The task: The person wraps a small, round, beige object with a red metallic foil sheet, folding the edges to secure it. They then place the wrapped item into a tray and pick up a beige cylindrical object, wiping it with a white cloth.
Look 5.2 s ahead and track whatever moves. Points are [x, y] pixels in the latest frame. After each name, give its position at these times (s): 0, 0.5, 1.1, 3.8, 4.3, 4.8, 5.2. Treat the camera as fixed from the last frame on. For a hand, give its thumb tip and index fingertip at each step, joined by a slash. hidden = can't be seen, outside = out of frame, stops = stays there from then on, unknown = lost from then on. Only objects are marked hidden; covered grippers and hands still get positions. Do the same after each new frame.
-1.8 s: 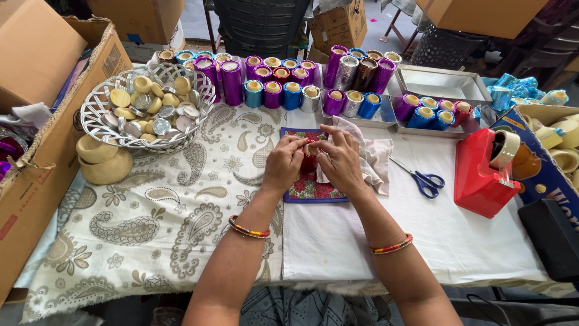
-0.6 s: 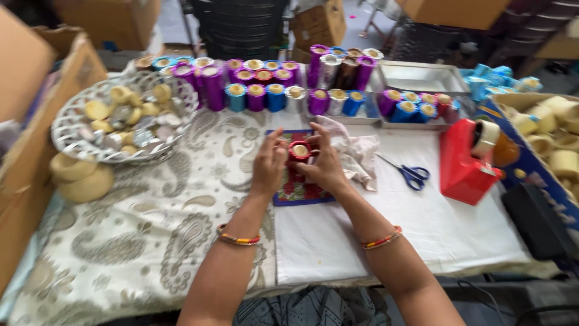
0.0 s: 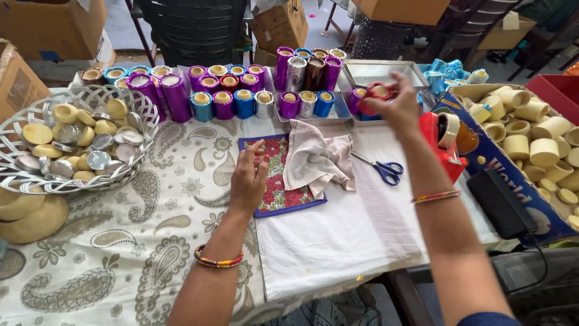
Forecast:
red foil-wrapped cylinder: [379, 94] [413, 89] [406, 99] [408, 112] stops
beige hollow cylinder: hidden hidden hidden hidden [289, 164] [237, 156] [251, 169]
white cloth: [318, 159] [318, 159] [318, 159] [318, 159] [318, 159] [303, 159] [272, 189]
left hand: [265, 157]/[261, 141] [272, 161]/[266, 147] [277, 164]/[269, 149] [275, 167]/[269, 154] [277, 174]/[268, 150] [241, 156]/[226, 147] [247, 156]/[254, 151]
right hand: [364, 103]/[389, 73] [406, 95]/[427, 80] [405, 102]/[434, 82] unknown

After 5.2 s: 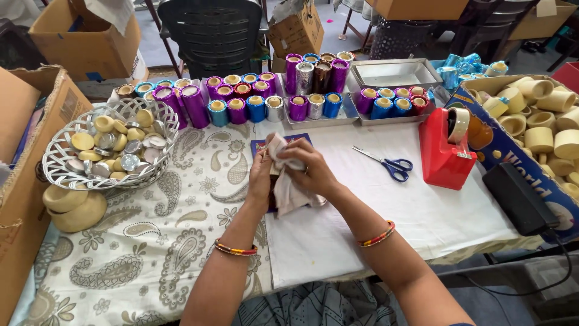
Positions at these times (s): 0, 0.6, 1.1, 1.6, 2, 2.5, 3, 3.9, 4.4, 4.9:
beige hollow cylinder: [271, 165] hidden hidden [256, 158] [253, 159] [253, 161] [252, 163] [275, 159] [290, 163] [291, 165]
white cloth: [289, 178] [287, 190] [278, 185] [264, 173] [260, 175] [263, 160] [256, 153] [285, 169] [290, 177] [291, 177]
left hand: [267, 153]/[273, 148] [264, 155]/[275, 151] [260, 153]/[265, 147] [250, 155]/[259, 149] [254, 153]/[257, 146] [259, 154]/[265, 149] [244, 156]/[257, 150] [273, 154]/[272, 148] [295, 163]/[284, 153] [288, 169]/[279, 161]
right hand: [283, 171]/[277, 158] [279, 178]/[277, 173] [276, 164]/[277, 156] [261, 172]/[262, 142] [259, 172]/[264, 141] [270, 161]/[263, 142] [258, 175]/[255, 146] [284, 155]/[284, 134] [308, 141]/[293, 133] [304, 138]/[287, 135]

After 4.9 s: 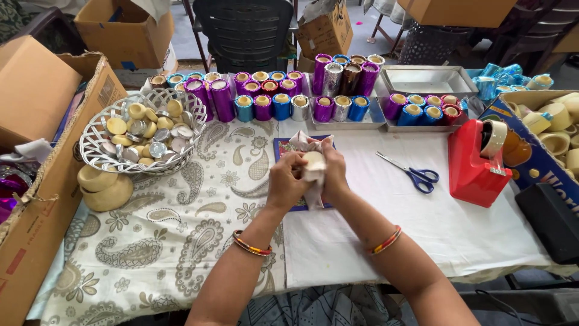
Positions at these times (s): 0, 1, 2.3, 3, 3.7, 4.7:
beige hollow cylinder: [313, 164] [296, 164] [287, 161] [296, 163] [305, 164] hidden
white cloth: [312, 177] [305, 152] [297, 153] [304, 154] [312, 157] [289, 165]
left hand: [309, 168]/[301, 159] [294, 152]/[296, 154] [289, 149]/[283, 135] [290, 149]/[296, 146] [293, 152]/[301, 144] [278, 148]/[294, 153]
right hand: [329, 137]/[310, 134] [307, 149]/[310, 142] [308, 158]/[301, 145] [304, 153]/[312, 137] [306, 149]/[310, 147] [288, 179]/[289, 170]

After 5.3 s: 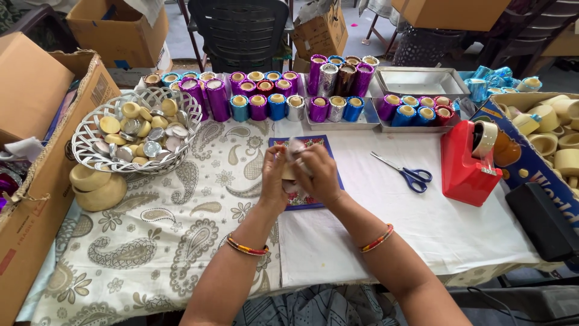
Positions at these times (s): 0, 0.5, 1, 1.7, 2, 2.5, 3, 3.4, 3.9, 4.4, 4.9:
beige hollow cylinder: [287, 169] [288, 168] [288, 153] [290, 170] [289, 160] [280, 162] [289, 160] [283, 168] [278, 160] [284, 151] [286, 154]
white cloth: [296, 158] [295, 154] [284, 164] [297, 155] [299, 159] [289, 153] [312, 154] [295, 167] [296, 164] [300, 160] [301, 165]
left hand: [276, 149]/[282, 147] [281, 151]/[291, 151] [269, 146]/[282, 146] [285, 150]/[295, 151] [275, 146]/[282, 145] [272, 144]/[282, 149] [283, 148]/[280, 142] [272, 141]/[283, 151] [250, 143]/[271, 144] [278, 146]/[276, 149] [285, 146]/[280, 144]
right hand: [289, 169]/[294, 166] [292, 159]/[297, 155] [284, 170]/[290, 164] [296, 155]/[300, 148] [293, 154]/[298, 150] [289, 158]/[292, 152] [314, 137]/[315, 137] [292, 157]/[292, 151] [300, 149]/[300, 146] [297, 152]/[298, 143] [302, 146]/[304, 145]

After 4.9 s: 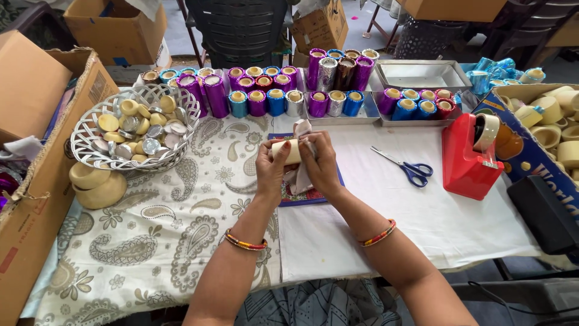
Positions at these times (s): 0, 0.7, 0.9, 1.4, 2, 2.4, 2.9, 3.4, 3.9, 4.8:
beige hollow cylinder: [287, 152] [291, 151] [288, 151] [272, 149] [279, 147] [286, 155] [295, 155] [290, 158] [279, 154] [283, 153]
white cloth: [302, 163] [305, 165] [304, 166] [296, 167] [295, 167] [292, 152] [307, 148] [297, 146] [285, 147] [289, 145]
left hand: [286, 144]/[281, 142] [296, 150]/[285, 142] [292, 149]/[281, 142] [282, 143]/[268, 139] [289, 152]/[276, 141] [299, 163]/[281, 129] [297, 164]/[287, 125] [285, 145]/[289, 139] [275, 143]/[286, 139] [280, 143]/[287, 136]
right hand: [303, 144]/[305, 142] [307, 142]/[308, 141] [304, 146]/[304, 145] [303, 144]/[300, 144] [299, 146]/[299, 144] [291, 157]/[294, 153] [305, 144]/[304, 143] [300, 148]/[300, 144] [289, 161]/[287, 154] [288, 161]/[287, 154]

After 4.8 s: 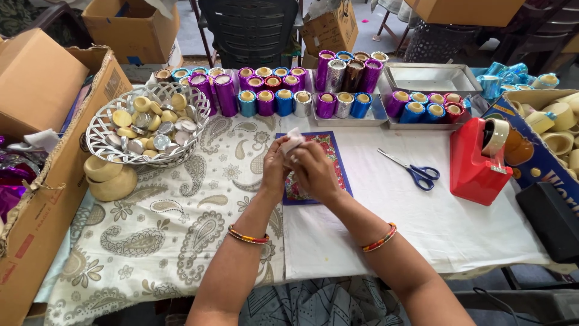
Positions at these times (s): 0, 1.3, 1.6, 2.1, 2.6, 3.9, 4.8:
white cloth: [292, 147] [299, 149] [291, 149] [304, 150] [296, 146] [285, 148] [301, 152]
left hand: [284, 144]/[291, 138] [271, 138]/[284, 139] [275, 139]/[286, 137] [280, 142]/[288, 137] [281, 142]/[285, 139] [272, 139]/[280, 137] [276, 142]/[284, 137]
right hand: [291, 162]/[291, 156] [294, 157]/[294, 151] [290, 165]/[288, 158] [300, 153]/[299, 147] [298, 156]/[298, 149] [286, 166]/[287, 159] [293, 158]/[295, 152]

